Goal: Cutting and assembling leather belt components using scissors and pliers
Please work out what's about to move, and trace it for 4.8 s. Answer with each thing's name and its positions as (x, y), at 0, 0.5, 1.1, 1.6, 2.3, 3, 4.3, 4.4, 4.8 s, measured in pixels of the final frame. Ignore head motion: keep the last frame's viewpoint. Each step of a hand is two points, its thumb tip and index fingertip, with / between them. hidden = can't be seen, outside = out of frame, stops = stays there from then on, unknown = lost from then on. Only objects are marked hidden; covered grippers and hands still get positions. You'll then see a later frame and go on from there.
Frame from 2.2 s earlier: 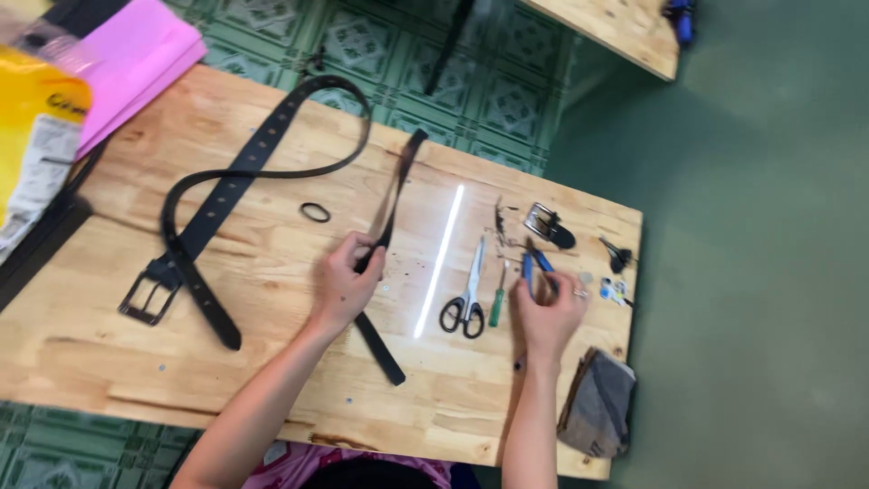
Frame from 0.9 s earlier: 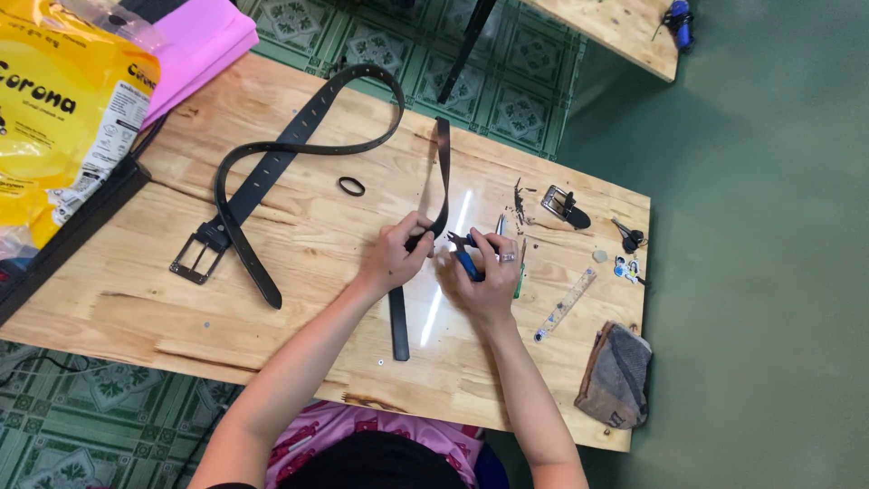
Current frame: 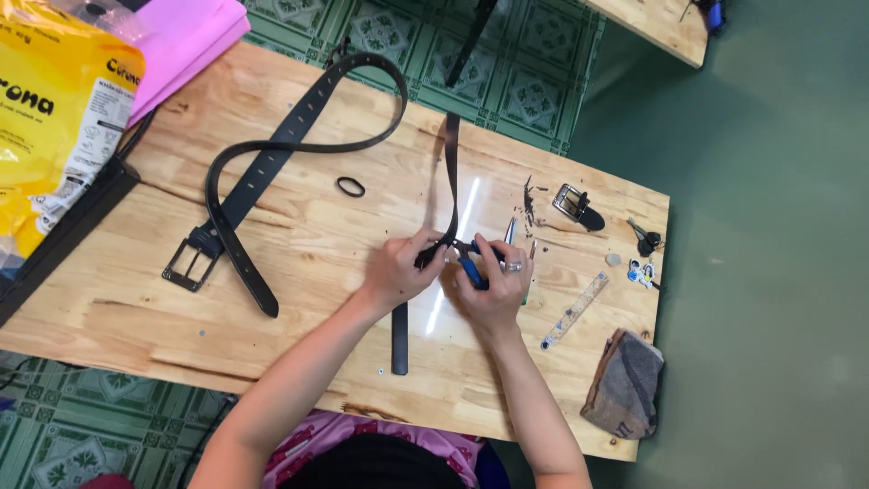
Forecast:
black leather strap without buckle: (443, 242) (442, 242) (439, 243) (441, 241) (441, 241) (440, 242) (422, 236) stops
left hand: (441, 246)/(440, 242) (440, 247)/(439, 245) (437, 250)/(439, 245) (437, 246)/(442, 244) (436, 246)/(442, 246) (436, 249)/(440, 251) (438, 246)/(424, 225) stops

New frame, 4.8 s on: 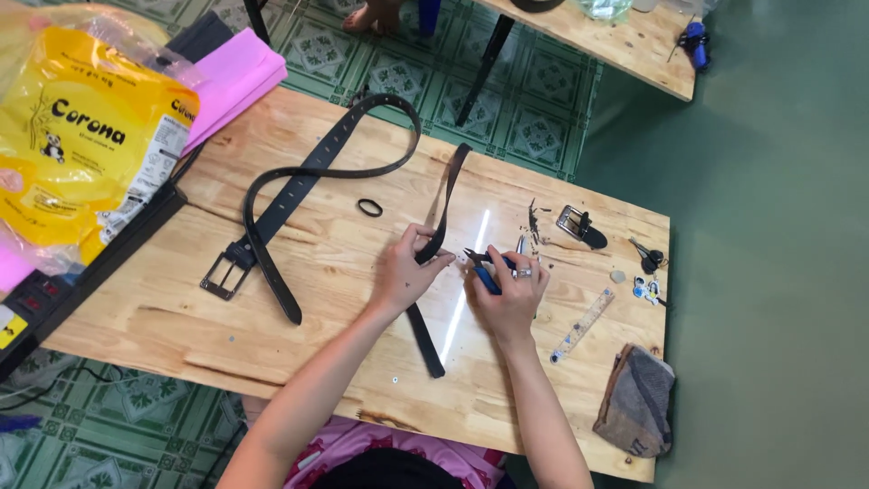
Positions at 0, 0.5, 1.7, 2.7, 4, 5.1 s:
black leather strap without buckle: (432, 249) (431, 249) (430, 249) (447, 259) stops
left hand: (448, 259)/(434, 237) (449, 261)/(438, 235) (441, 247)/(439, 253) (447, 264)/(448, 263) (447, 263)/(454, 262) (448, 257)/(455, 249)

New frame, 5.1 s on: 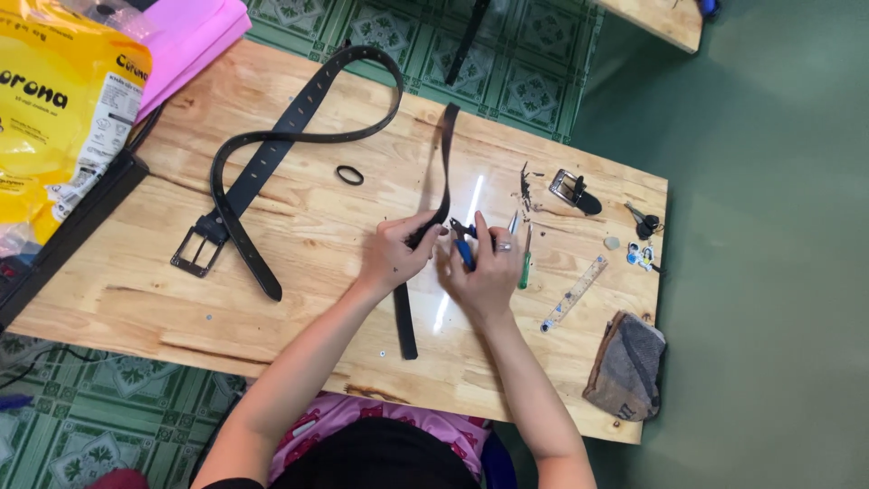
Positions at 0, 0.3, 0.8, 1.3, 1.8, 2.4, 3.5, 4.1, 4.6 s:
left hand: (434, 226)/(441, 217) (435, 222)/(444, 209) (435, 222)/(441, 211) (435, 224)/(442, 214) (434, 229)/(442, 217) (431, 225)/(441, 208) (424, 231)/(435, 215) (428, 228)/(441, 216) (422, 224)/(414, 224)
right hand: (456, 244)/(476, 215) (450, 246)/(466, 211) (438, 251)/(457, 215) (440, 254)/(458, 218) (441, 252)/(458, 218) (451, 247)/(472, 215) (441, 245)/(455, 223) (451, 249)/(466, 220) (451, 248)/(465, 218)

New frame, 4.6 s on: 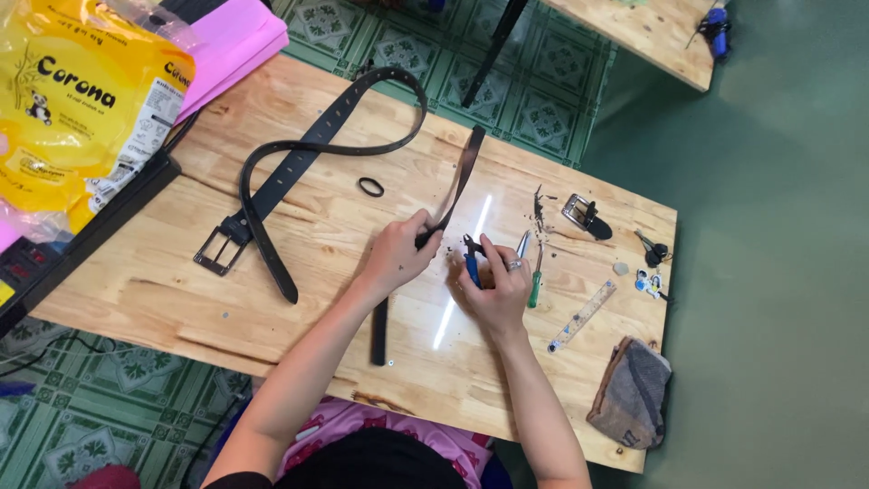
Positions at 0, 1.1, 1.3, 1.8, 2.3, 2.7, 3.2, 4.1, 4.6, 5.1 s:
black leather strap without buckle: (437, 228) (436, 229) (438, 227) (439, 229) (440, 228) (438, 228) (442, 235) (450, 237) stops
left hand: (438, 238)/(430, 237) (439, 235)/(432, 238) (435, 228)/(428, 238) (442, 236)/(431, 241) (439, 235)/(429, 239) (443, 233)/(432, 240) (447, 237)/(450, 245) (450, 244)/(455, 242) stops

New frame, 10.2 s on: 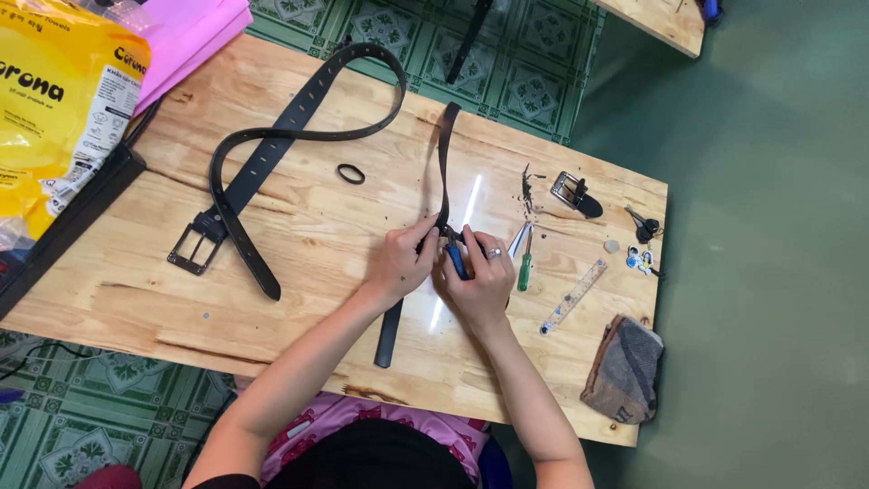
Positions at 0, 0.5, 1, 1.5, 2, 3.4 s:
black leather strap without buckle: (440, 224) (440, 222) (443, 224) (423, 219) (418, 217) (405, 212)
left hand: (433, 230)/(445, 219) (435, 227)/(447, 213) (441, 231)/(449, 210) (435, 220)/(443, 202) (433, 224)/(431, 204) (429, 216)/(421, 211)

